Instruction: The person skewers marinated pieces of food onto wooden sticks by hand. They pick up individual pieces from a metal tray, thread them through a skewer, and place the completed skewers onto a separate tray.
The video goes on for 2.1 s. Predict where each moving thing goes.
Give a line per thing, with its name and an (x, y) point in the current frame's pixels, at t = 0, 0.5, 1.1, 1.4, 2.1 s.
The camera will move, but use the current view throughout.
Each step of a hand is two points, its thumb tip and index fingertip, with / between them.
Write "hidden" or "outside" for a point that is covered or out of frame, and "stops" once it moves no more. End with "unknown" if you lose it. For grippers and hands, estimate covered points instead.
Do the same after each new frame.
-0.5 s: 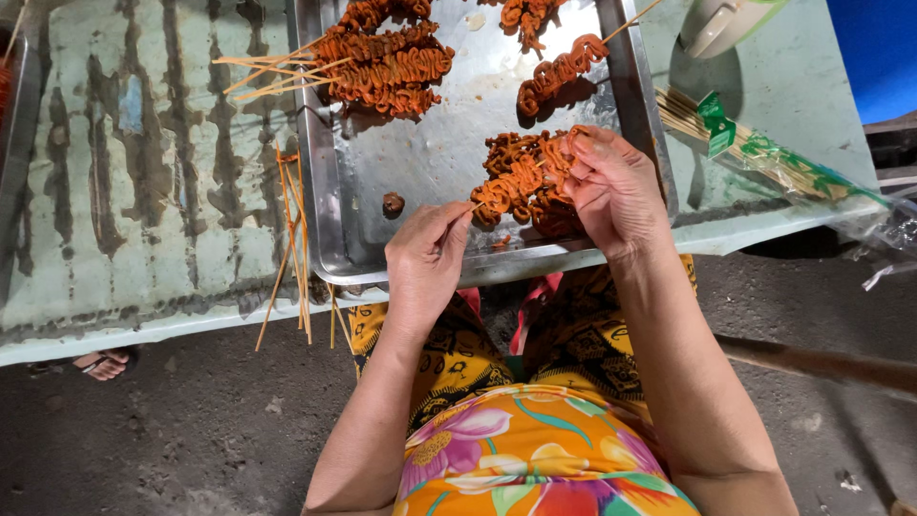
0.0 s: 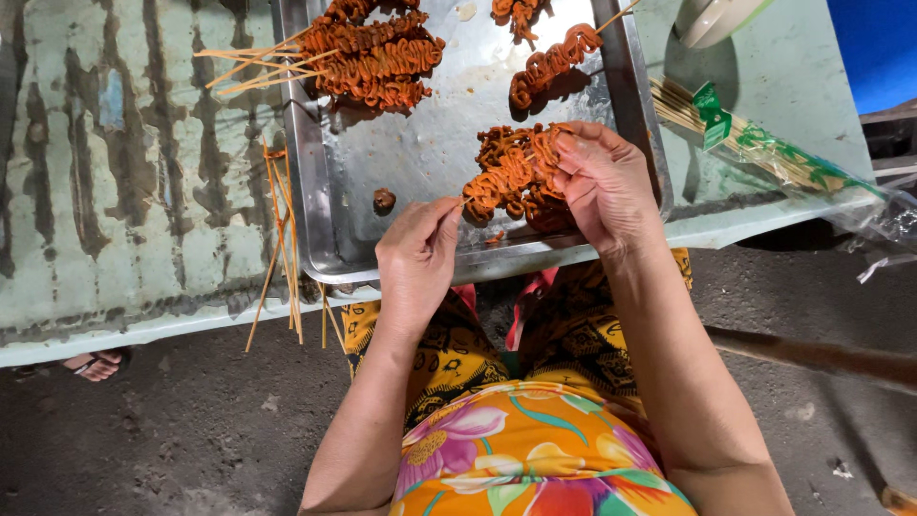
right hand: (569, 142)/(567, 128) (565, 141)/(555, 132) (567, 143)/(558, 139) (564, 147)/(558, 142) (549, 152)/(548, 148)

